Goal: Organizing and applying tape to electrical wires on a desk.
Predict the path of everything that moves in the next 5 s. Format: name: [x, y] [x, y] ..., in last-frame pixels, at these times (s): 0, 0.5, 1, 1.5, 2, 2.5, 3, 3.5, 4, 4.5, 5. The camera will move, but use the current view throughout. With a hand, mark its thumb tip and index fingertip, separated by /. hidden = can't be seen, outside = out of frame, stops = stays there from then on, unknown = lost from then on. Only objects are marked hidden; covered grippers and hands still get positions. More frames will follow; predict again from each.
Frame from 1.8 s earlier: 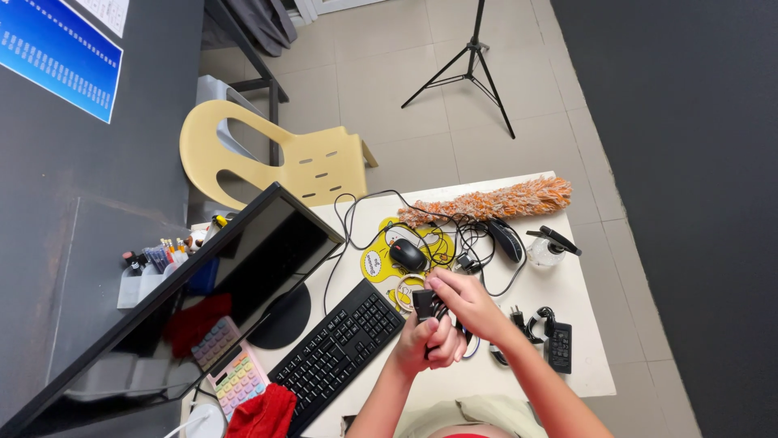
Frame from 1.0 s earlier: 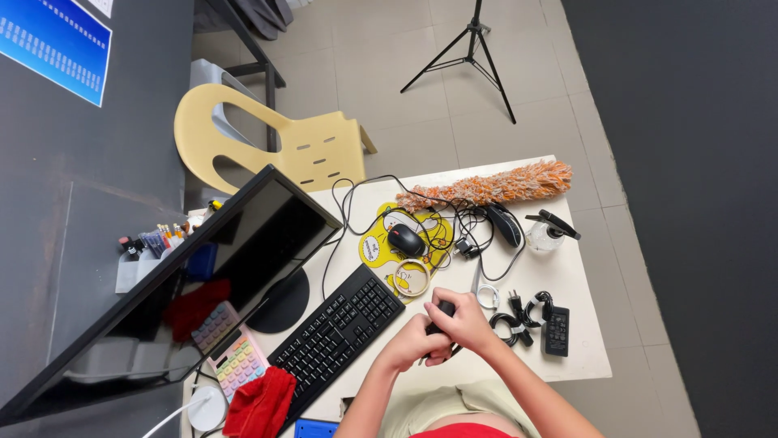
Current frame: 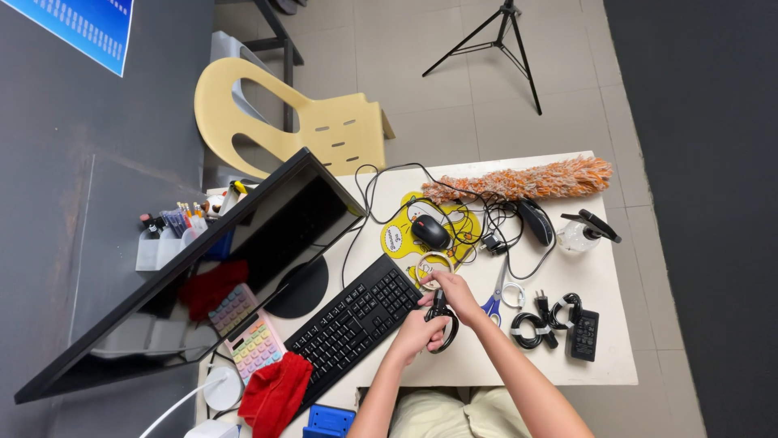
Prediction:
coiled black power cord: [441, 324] [417, 315] [416, 313] [441, 293] [479, 304] [497, 314] [511, 313] [525, 318] stops
roll of masking tape: [434, 269] [434, 269] [436, 276] [471, 283] [554, 312] [586, 291] [627, 326] [689, 371] [700, 404] [689, 403] [674, 397]
left hand: [447, 319]/[439, 329] [419, 308]/[414, 323] [421, 302]/[420, 315] [444, 283]/[452, 285] [499, 301]/[500, 310] [515, 308]/[520, 302] [533, 311]/[533, 306] [555, 327]/[550, 330] [560, 337]/[547, 339] [557, 340]/[544, 335] [555, 341]/[546, 334]
right hand: [436, 271]/[425, 283] [458, 269]/[459, 275] [451, 273]/[461, 273] [475, 297]/[483, 289] [523, 325]/[524, 310] [545, 307]/[539, 297] [563, 332]/[555, 320] [601, 306]/[597, 299] [605, 348]/[590, 339] [606, 357]/[595, 348] [591, 356]/[593, 348]

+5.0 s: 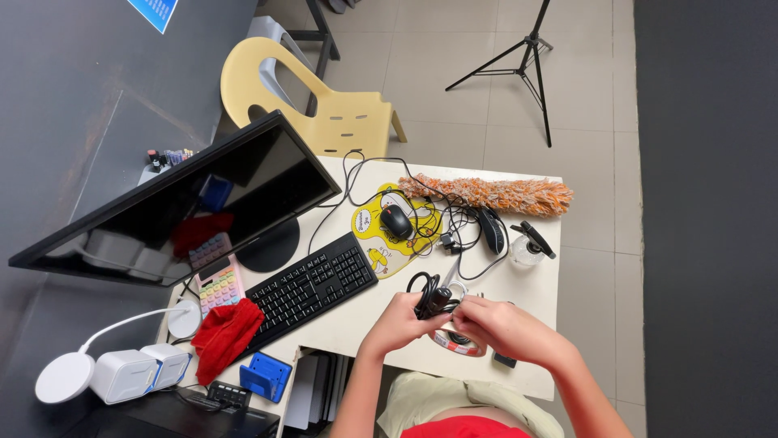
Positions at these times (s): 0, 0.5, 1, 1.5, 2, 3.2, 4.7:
coiled black power cord: [432, 296] [432, 296] [430, 294] [433, 294] [430, 291] [420, 286] [418, 285]
roll of masking tape: [458, 337] [456, 341] [457, 339] [456, 342] [459, 339] [449, 323] hidden
left hand: [447, 319]/[444, 314] [445, 317]/[440, 318] [443, 313]/[440, 315] [444, 317]/[442, 318] [443, 311]/[434, 314] [431, 297]/[430, 301] [440, 291]/[434, 289]
right hand: [463, 332]/[467, 326] [463, 334]/[459, 327] [458, 330]/[461, 324] [459, 334]/[459, 326] [462, 342]/[459, 317] [454, 299]/[446, 300] [435, 295]/[426, 284]

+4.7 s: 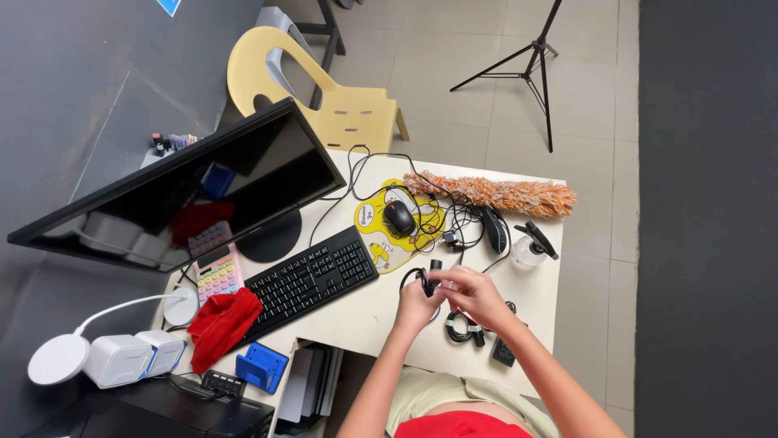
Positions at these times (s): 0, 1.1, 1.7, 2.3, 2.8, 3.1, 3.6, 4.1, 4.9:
coiled black power cord: [423, 282] [434, 285] [438, 279] [443, 277] [444, 276] [444, 273] [447, 274] [445, 271] [444, 268]
left hand: [444, 289]/[438, 287] [450, 304]/[451, 294] [455, 301]/[449, 292] [438, 281]/[461, 278] [443, 278]/[460, 270] [441, 276]/[460, 268] [439, 275]/[435, 275] [428, 273]/[429, 275] [453, 284]/[433, 270]
right hand: [441, 292]/[432, 281] [441, 286]/[451, 272] [446, 285]/[455, 261] [449, 282]/[468, 246] [449, 281]/[470, 248] [449, 280]/[469, 249] [446, 281]/[466, 248] [445, 279]/[461, 246] [451, 278]/[463, 243]

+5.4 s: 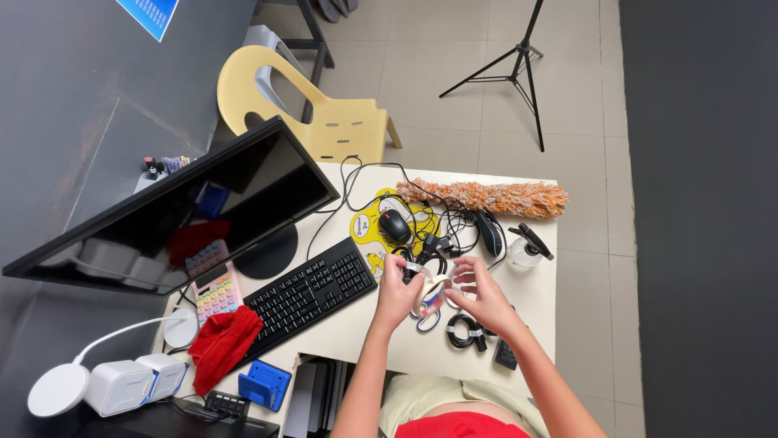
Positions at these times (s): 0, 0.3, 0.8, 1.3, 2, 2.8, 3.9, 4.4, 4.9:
coiled black power cord: [421, 264] [410, 264] [392, 271] [385, 274] [373, 263] [364, 251] [368, 256] [367, 259] [371, 268]
roll of masking tape: [432, 296] [434, 285] [401, 285] [414, 282] [370, 263] [368, 248] stops
blue-handled scissors: [432, 310] [432, 310] [432, 310] [432, 310] [410, 277] [389, 291] [325, 271] [366, 283] [325, 271]
left hand: [422, 274]/[405, 265] [415, 275]/[398, 268] [398, 272]/[381, 271] [391, 274]/[374, 274] [382, 265]/[364, 261] [373, 252]/[357, 249] [373, 253]/[359, 251] [367, 255]/[354, 253] [372, 266]/[359, 261]
right hand: [445, 294]/[456, 262] [425, 318]/[431, 299] [418, 315]/[427, 309] [430, 284]/[434, 295] [405, 303]/[413, 294] [402, 319]/[415, 315] [384, 306]/[377, 305] [403, 312]/[416, 308] [404, 289]/[406, 288]

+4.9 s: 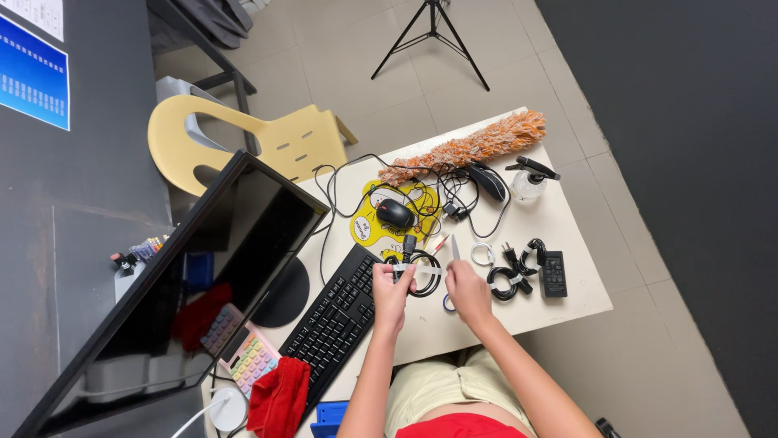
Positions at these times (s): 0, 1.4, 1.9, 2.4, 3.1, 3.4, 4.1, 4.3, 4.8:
coiled black power cord: [413, 269] [410, 258] [420, 264] [421, 268] [451, 292] [447, 292] [457, 304] [464, 314] [456, 319]
left hand: [413, 266]/[397, 268] [419, 267]/[398, 259] [430, 278]/[408, 264] [430, 285]/[417, 271] [441, 295]/[429, 283] [435, 293]/[423, 279] [446, 312]/[435, 291] [450, 330]/[441, 308] [436, 312]/[430, 306]
right hand: [449, 275]/[450, 272] [440, 279]/[442, 285] [438, 280]/[442, 285] [435, 289]/[434, 287] [459, 264]/[434, 252] [468, 270]/[442, 263] [470, 266]/[463, 281] [467, 275]/[468, 294] [474, 295]/[464, 300]

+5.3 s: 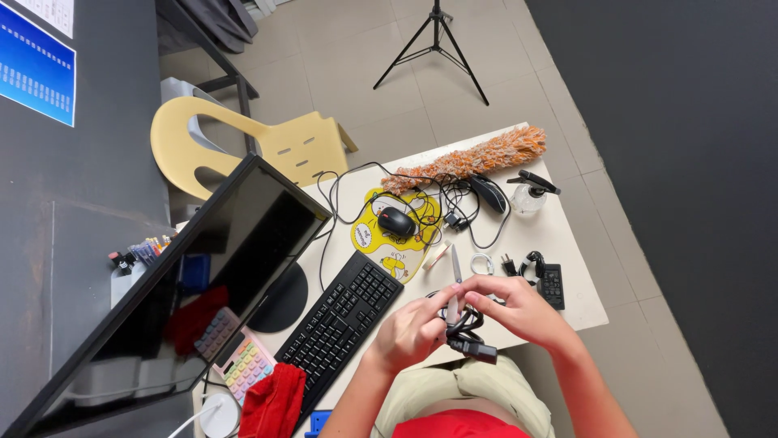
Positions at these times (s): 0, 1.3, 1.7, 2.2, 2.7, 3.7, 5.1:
coiled black power cord: [464, 331] [469, 307] [459, 322] [460, 332] [461, 327] [462, 342] [463, 337]
left hand: [447, 325]/[435, 322] [462, 319]/[453, 308] [452, 312]/[445, 289] [459, 311]/[450, 291] [461, 315]/[452, 297] [466, 341]/[460, 316] [464, 322]/[447, 312]

